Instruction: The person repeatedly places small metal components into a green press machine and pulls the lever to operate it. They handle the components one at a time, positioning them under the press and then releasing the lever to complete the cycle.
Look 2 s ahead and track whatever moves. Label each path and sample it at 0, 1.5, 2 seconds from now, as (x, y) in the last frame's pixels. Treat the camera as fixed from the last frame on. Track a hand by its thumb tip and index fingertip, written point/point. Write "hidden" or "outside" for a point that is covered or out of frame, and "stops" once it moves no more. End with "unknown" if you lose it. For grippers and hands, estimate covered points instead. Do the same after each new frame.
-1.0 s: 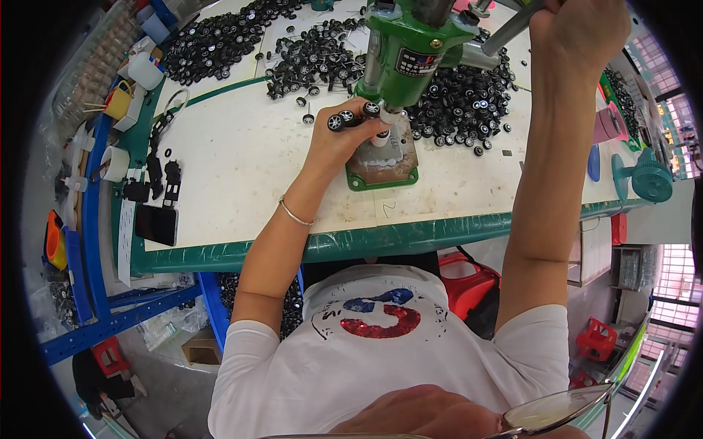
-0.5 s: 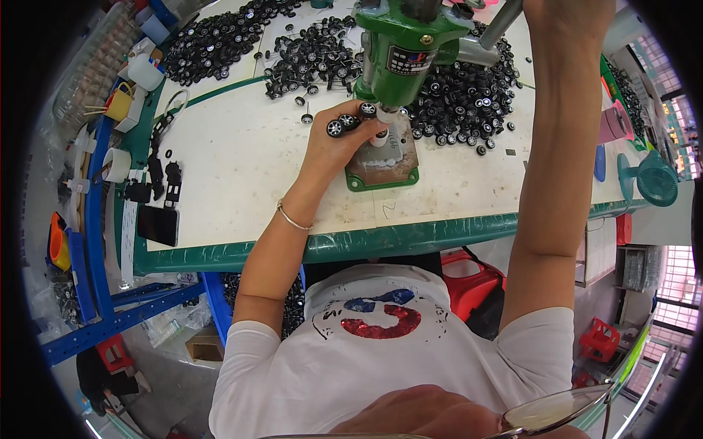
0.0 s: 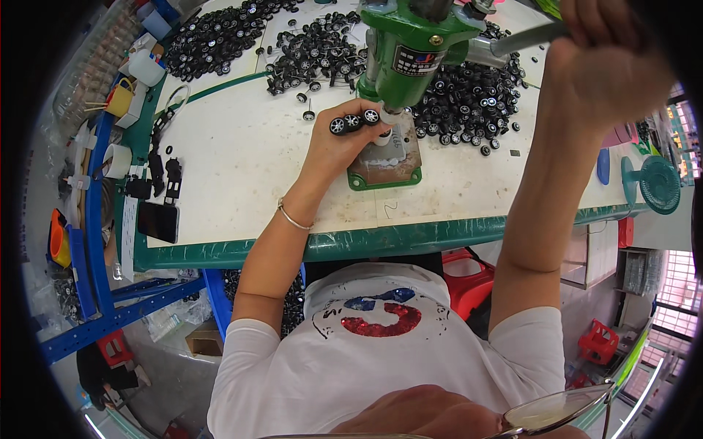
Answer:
black toy car chassis with wheels: (353, 122) (295, 109) (302, 120)
metal press lever: (532, 37) (493, 6) (493, 6)
left hand: (386, 129)/(383, 118) (312, 118)/(309, 111) (328, 121)/(325, 122)

